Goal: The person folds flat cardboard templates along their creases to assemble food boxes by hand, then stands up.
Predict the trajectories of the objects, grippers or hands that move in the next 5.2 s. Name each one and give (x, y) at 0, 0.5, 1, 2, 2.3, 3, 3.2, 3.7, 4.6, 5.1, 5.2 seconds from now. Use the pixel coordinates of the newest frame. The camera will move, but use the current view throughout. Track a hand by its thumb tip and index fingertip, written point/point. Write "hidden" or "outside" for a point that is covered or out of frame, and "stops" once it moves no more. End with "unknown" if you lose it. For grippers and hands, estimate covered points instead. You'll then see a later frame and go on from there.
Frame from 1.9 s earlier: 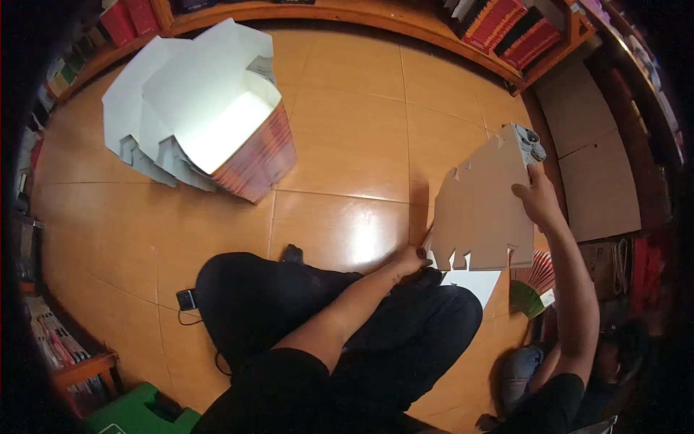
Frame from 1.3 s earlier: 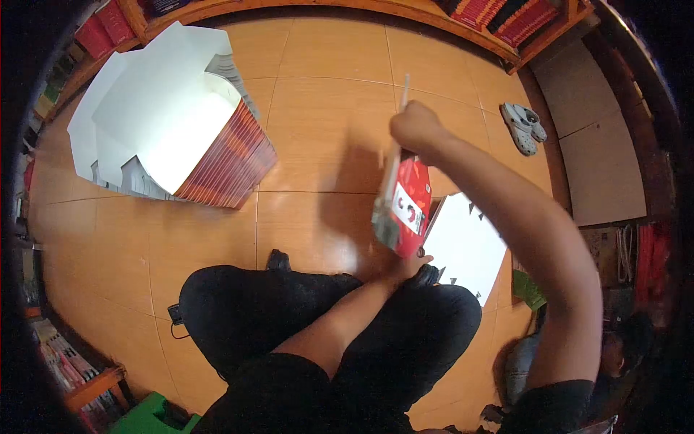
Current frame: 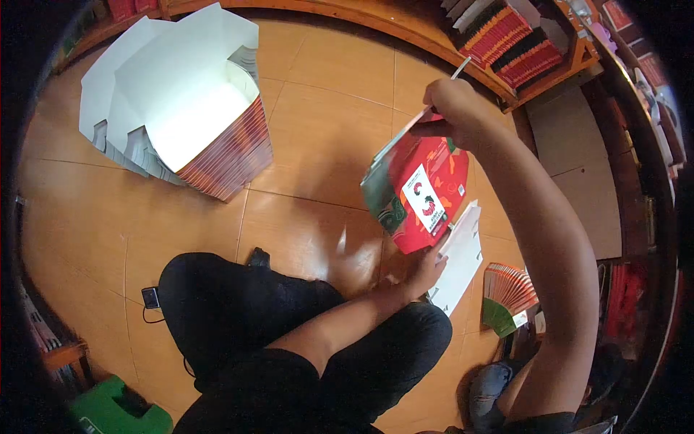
bunch of red, green and white box templates: (418, 182) (405, 178) (408, 184) (429, 187) (419, 185) (397, 112) (413, 100) (415, 163) (380, 181) (359, 212) (355, 219)
stack of flat white die-cut templates: (459, 258) (464, 274) (457, 281) (468, 257) (467, 255) (468, 267) (443, 264) (455, 267) stops
left hand: (447, 257)/(444, 232) (453, 270)/(460, 246) (449, 273)/(461, 252) (456, 268)/(463, 252) (457, 266)/(462, 249) (461, 264)/(466, 241) (422, 254)/(414, 234) (282, 91)/(325, 99) (299, 142)/(337, 156) (313, 180)/(323, 203) (320, 194)/(323, 216)
right hand: (423, 100)/(423, 102) (407, 108)/(419, 110) (413, 128)/(427, 121) (424, 136)/(431, 131) (416, 118)/(421, 124) (400, 87)/(403, 79) (447, 93)/(454, 73) (488, 213)/(496, 185) (431, 197)/(430, 179) (383, 207)/(378, 186) (372, 211)/(367, 191)

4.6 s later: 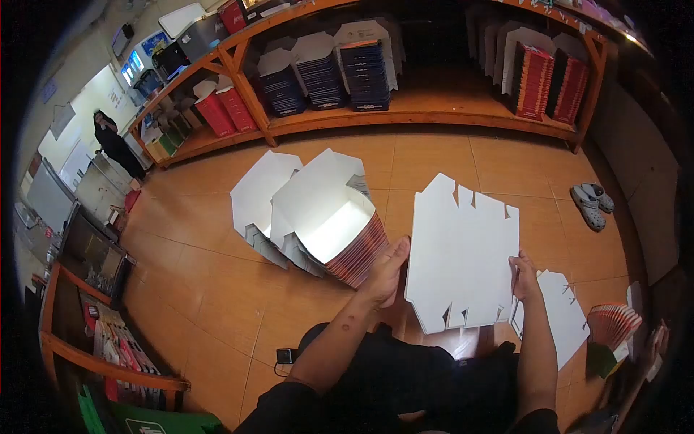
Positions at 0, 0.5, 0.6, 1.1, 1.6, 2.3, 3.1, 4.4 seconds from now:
bunch of red, green and white box templates: (463, 256) (451, 280) (449, 285) (445, 296) (436, 298) (432, 304) (391, 357) (397, 337)
left hand: (402, 239)/(425, 243) (410, 257)/(419, 270) (415, 264)/(419, 277) (439, 287)/(440, 299) (443, 278)/(444, 291) (446, 296)/(436, 299) (418, 371)/(394, 368) (337, 313)/(342, 308)
right hand: (511, 260)/(508, 246) (475, 276)/(470, 261) (467, 281)/(463, 267) (428, 304)/(426, 316) (457, 300)/(446, 278) (460, 320)/(454, 306) (437, 370)/(428, 363) (454, 348)/(445, 340)

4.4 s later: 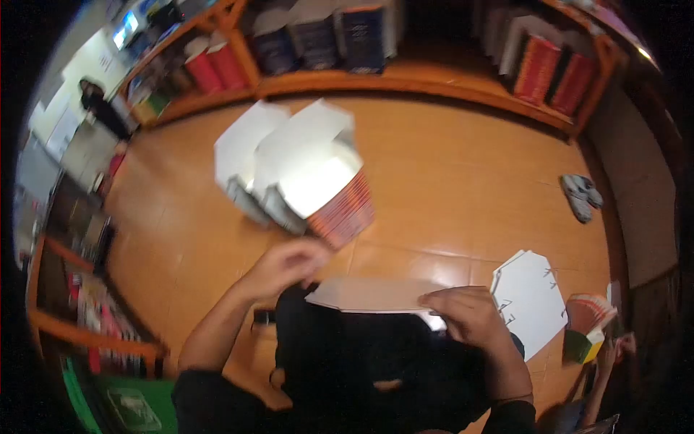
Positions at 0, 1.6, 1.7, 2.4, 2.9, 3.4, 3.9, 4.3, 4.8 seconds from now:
bunch of red, green and white box templates: (380, 295) hidden hidden (424, 261) (444, 213) (444, 198) (443, 201) (438, 232) (461, 212)

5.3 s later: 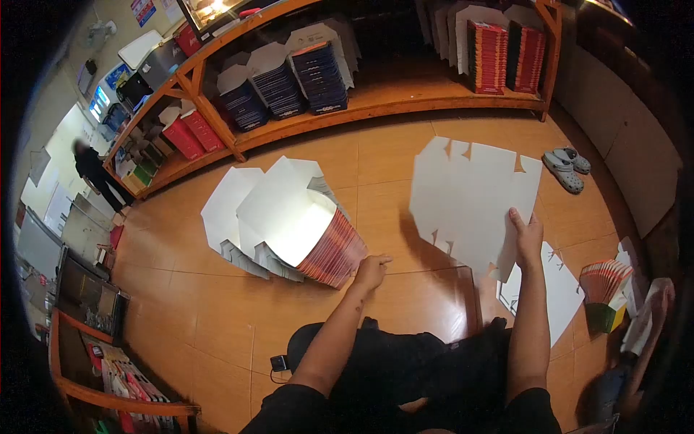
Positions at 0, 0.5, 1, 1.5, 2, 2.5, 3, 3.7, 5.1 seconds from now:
bunch of red, green and white box templates: (473, 206) (429, 237) (431, 234) (429, 244) (426, 244) (436, 263) (428, 270) (417, 239) (403, 216)
left hand: (385, 266)/(388, 260) (333, 222)/(365, 212) (383, 254)/(380, 235) (389, 263)/(387, 241) (387, 251)/(381, 235) (402, 258)/(398, 243) (405, 273)/(409, 259) (359, 248)/(354, 232) (366, 239)/(371, 231)
right hand: (513, 209)/(514, 207) (500, 219)/(497, 212) (483, 242)/(479, 226) (498, 219)/(487, 210) (472, 243)/(455, 236) (476, 236)/(450, 234) (469, 256)/(450, 235) (511, 216)/(477, 220) (485, 227)/(489, 217)

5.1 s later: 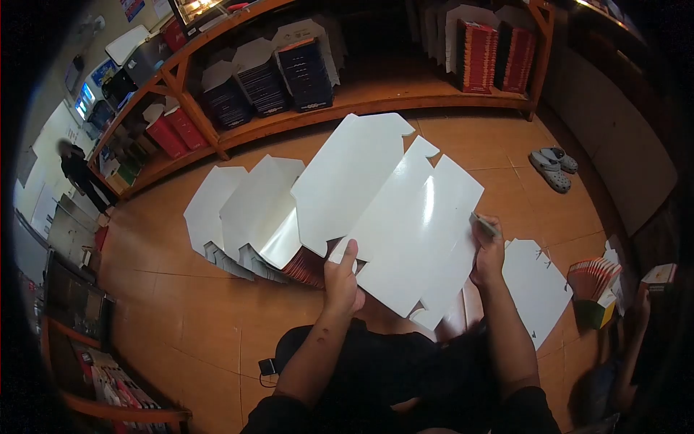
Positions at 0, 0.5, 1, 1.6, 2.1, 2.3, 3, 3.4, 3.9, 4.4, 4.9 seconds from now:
bunch of red, green and white box templates: (390, 217) (372, 222) (382, 248) (414, 238) (396, 231) (388, 226) (402, 232) (405, 246) (409, 253) (422, 258) (423, 254)
left hand: (353, 241)/(358, 232) (315, 232)/(318, 224) (331, 240)/(331, 235) (381, 255)/(379, 247) (361, 249)/(358, 240) (342, 240)/(343, 230) (354, 247)/(356, 237) (360, 254)/(360, 245) (361, 252)/(361, 246) (391, 269)/(387, 259) (390, 264)/(382, 258)
right hand: (474, 227)/(478, 217) (509, 216)/(473, 211) (436, 265)/(433, 253) (449, 248)/(455, 233) (457, 232)/(449, 224) (472, 230)/(453, 230) (459, 244)/(441, 243) (459, 238)/(457, 233) (464, 235)/(455, 235) (459, 235)/(463, 234) (478, 218)/(477, 219)

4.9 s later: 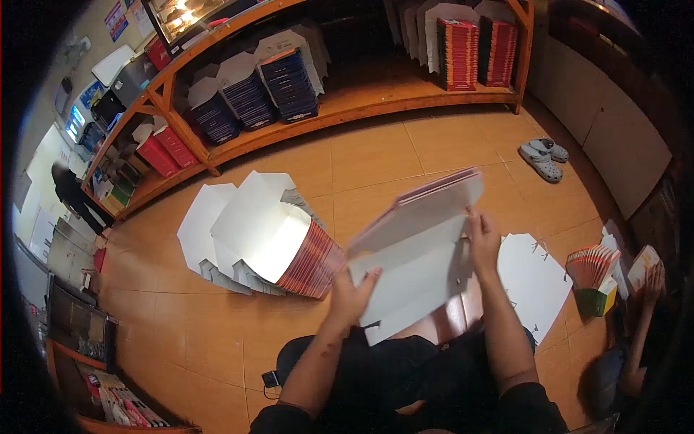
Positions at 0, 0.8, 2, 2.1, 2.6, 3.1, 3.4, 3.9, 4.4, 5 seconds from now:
bunch of red, green and white box templates: (414, 258) (423, 271) (422, 271) (431, 264) (441, 267) (436, 278) (462, 279) (411, 254) (394, 272) (394, 265)
left hand: (380, 271)/(373, 266) (373, 269)/(370, 259) (387, 279)/(386, 272) (403, 287)/(404, 275) (413, 293)/(412, 282) (404, 297)/(406, 286) (440, 318)/(448, 305) (362, 254)/(354, 243) (361, 280)/(356, 281) (370, 285)/(375, 291)
right hand: (467, 218)/(467, 219) (472, 228)/(476, 226) (465, 225)/(467, 223) (469, 223)/(471, 220) (470, 225)/(472, 217) (470, 231)/(466, 216) (484, 228)/(481, 215) (484, 217)/(489, 201) (422, 324)/(422, 287) (434, 303)/(442, 282)

